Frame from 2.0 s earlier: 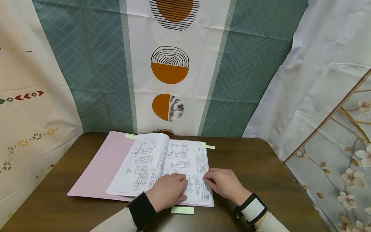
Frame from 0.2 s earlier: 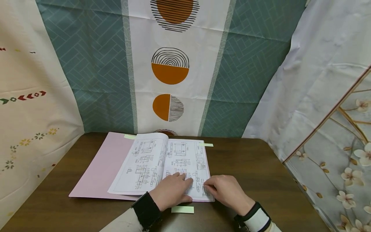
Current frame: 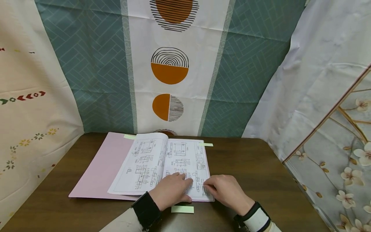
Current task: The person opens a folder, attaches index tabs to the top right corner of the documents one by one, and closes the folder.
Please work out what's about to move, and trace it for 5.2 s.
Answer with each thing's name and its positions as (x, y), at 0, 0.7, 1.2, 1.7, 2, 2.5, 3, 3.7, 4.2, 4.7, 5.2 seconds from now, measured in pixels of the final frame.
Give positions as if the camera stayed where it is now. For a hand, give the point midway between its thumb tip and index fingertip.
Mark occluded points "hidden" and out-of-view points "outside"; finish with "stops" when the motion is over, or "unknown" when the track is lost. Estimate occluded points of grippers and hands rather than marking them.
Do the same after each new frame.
white technical drawing sheet: (187, 166) (187, 164) (185, 162) (177, 160) (167, 155) (156, 157) (154, 160) (149, 159) (143, 161) stops
left hand: (190, 194) (185, 190) (183, 183) (164, 178) (151, 178) (137, 179) (139, 179) (146, 174) (161, 177) (170, 183) (169, 183)
right hand: (203, 188) (205, 181) (204, 186) (202, 193) stops

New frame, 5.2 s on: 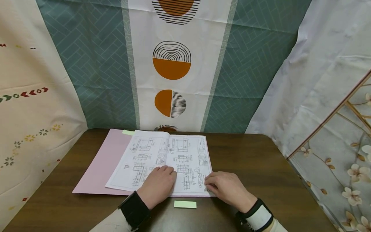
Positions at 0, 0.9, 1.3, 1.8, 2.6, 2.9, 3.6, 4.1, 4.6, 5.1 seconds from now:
green index tab pad: (185, 204) (185, 204) (185, 204) (186, 205) (188, 204) (189, 193) (187, 167) stops
left hand: (171, 179) (180, 198) (180, 207) (181, 209) (181, 205) (182, 195) (180, 171) (183, 172) stops

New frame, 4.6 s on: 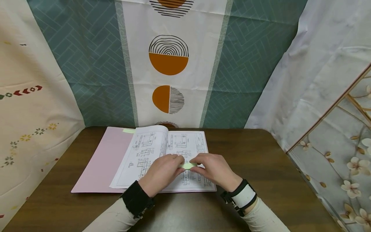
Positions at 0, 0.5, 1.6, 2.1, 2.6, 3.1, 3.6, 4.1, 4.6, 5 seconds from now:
green index tab pad: (187, 166) (186, 166) (189, 168) (190, 171) (189, 172) (185, 172) (185, 183) (188, 196) (186, 199) (184, 200)
single green index tab: hidden hidden (190, 166) (189, 166) (190, 161) (192, 159) stops
left hand: (183, 169) (183, 170) (184, 170) (185, 172) (184, 171) (179, 175) (178, 185) (181, 196) (177, 200) (179, 198)
right hand: (189, 169) (189, 168) (190, 166) (191, 165) (195, 159) stops

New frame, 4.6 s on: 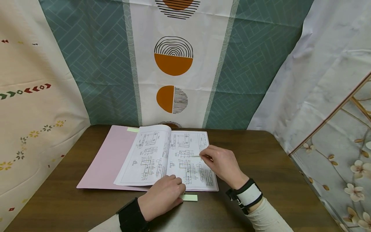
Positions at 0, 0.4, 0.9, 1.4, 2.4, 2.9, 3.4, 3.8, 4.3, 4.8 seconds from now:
single green index tab: (196, 157) (196, 157) (197, 157) (201, 155) (204, 136) (204, 134) (203, 133) (204, 135) stops
left hand: (179, 198) (181, 196) (184, 173) (182, 176) (183, 176) (183, 176) (183, 175) (183, 175) (183, 175) (184, 171)
right hand: (199, 159) (200, 159) (200, 159) (203, 157) (207, 136) (206, 134) (206, 134) (206, 137) stops

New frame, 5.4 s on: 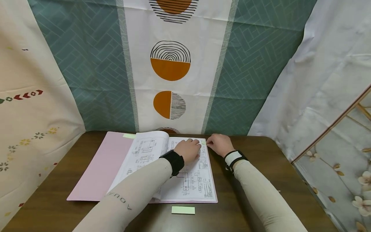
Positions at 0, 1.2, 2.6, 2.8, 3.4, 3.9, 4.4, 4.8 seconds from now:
left hand: (198, 152) (201, 148) (200, 148) (199, 149) (185, 172) (180, 187) (182, 196) (183, 198)
right hand: (206, 145) (206, 144) (206, 145) (206, 144) (206, 145) (206, 156) (206, 175) (208, 186)

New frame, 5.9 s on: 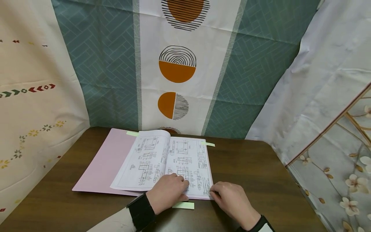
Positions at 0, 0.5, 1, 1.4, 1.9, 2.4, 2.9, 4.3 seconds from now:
left hand: (184, 195) (185, 194) (188, 195) (188, 194) (193, 194) (192, 191) (192, 189) (181, 177)
right hand: (210, 195) (211, 194) (210, 193) (210, 193) (210, 193) (210, 193) (211, 187) (211, 187)

